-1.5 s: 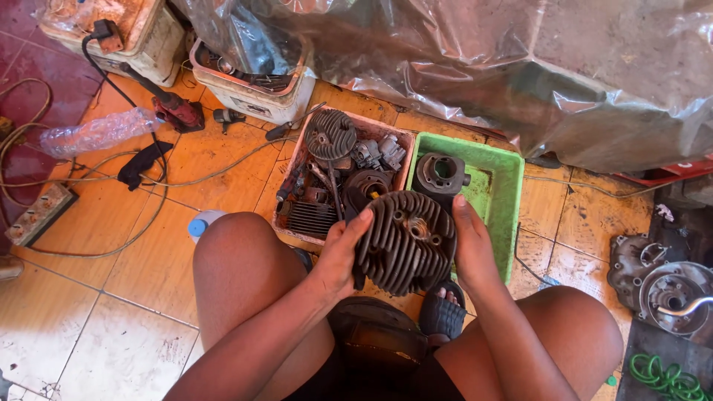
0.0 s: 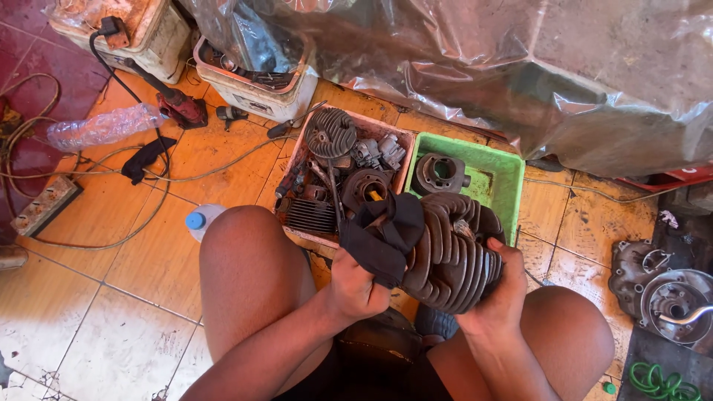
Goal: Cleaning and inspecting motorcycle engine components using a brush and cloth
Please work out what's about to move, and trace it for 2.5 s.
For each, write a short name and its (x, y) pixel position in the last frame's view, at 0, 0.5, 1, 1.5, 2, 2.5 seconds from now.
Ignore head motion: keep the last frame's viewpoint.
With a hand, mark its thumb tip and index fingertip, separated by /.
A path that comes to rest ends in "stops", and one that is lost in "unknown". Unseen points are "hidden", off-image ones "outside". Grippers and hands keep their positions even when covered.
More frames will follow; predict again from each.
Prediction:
finned engine cylinder with head: (451, 253) (465, 236) (454, 238) (427, 244) (411, 252) (435, 258)
black cleaning cloth: (383, 235) (405, 248) (393, 228) (399, 235) (349, 191) (441, 225)
left hand: (387, 265)/(399, 261) (416, 320)/(420, 318) (358, 215)/(387, 169) (388, 215)/(404, 189) (323, 194)/(347, 180) (435, 279)/(438, 250)
right hand: (491, 241)/(474, 226) (494, 239)/(475, 229) (483, 219)/(462, 214) (448, 239)/(443, 219) (439, 247)/(434, 228) (446, 245)/(445, 230)

